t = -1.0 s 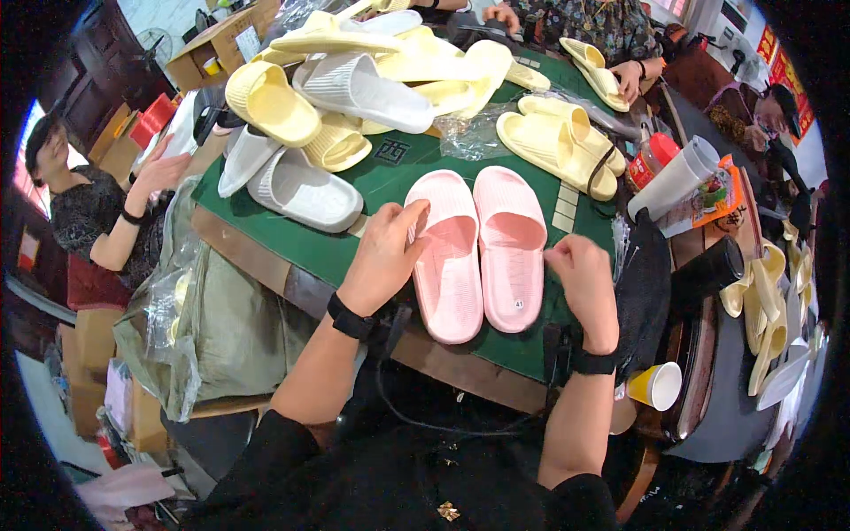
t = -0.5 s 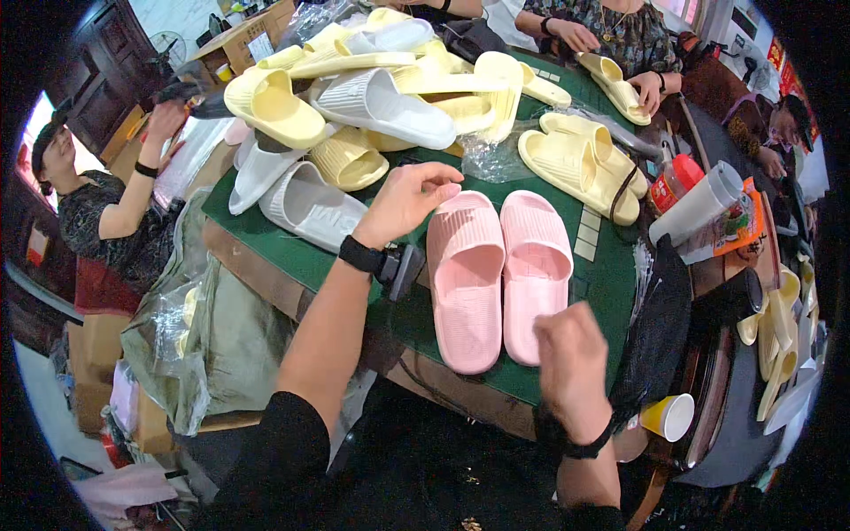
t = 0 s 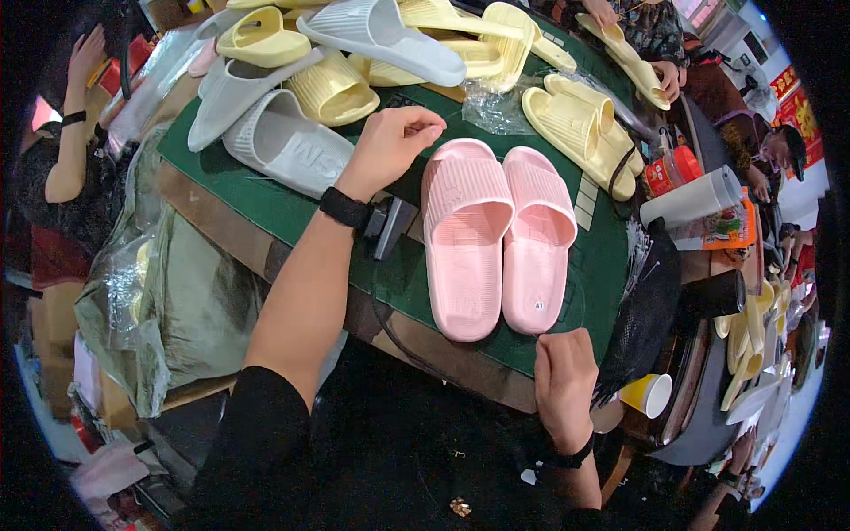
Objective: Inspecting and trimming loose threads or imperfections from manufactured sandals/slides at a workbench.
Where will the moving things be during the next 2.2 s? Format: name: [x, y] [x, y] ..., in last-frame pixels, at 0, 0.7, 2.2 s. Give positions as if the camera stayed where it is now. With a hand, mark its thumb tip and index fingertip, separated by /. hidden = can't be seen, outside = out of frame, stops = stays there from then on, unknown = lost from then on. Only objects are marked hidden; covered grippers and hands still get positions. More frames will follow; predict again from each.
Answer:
right hand: [541, 349]/[543, 347] [575, 339]/[577, 342] [529, 279]/[534, 275]

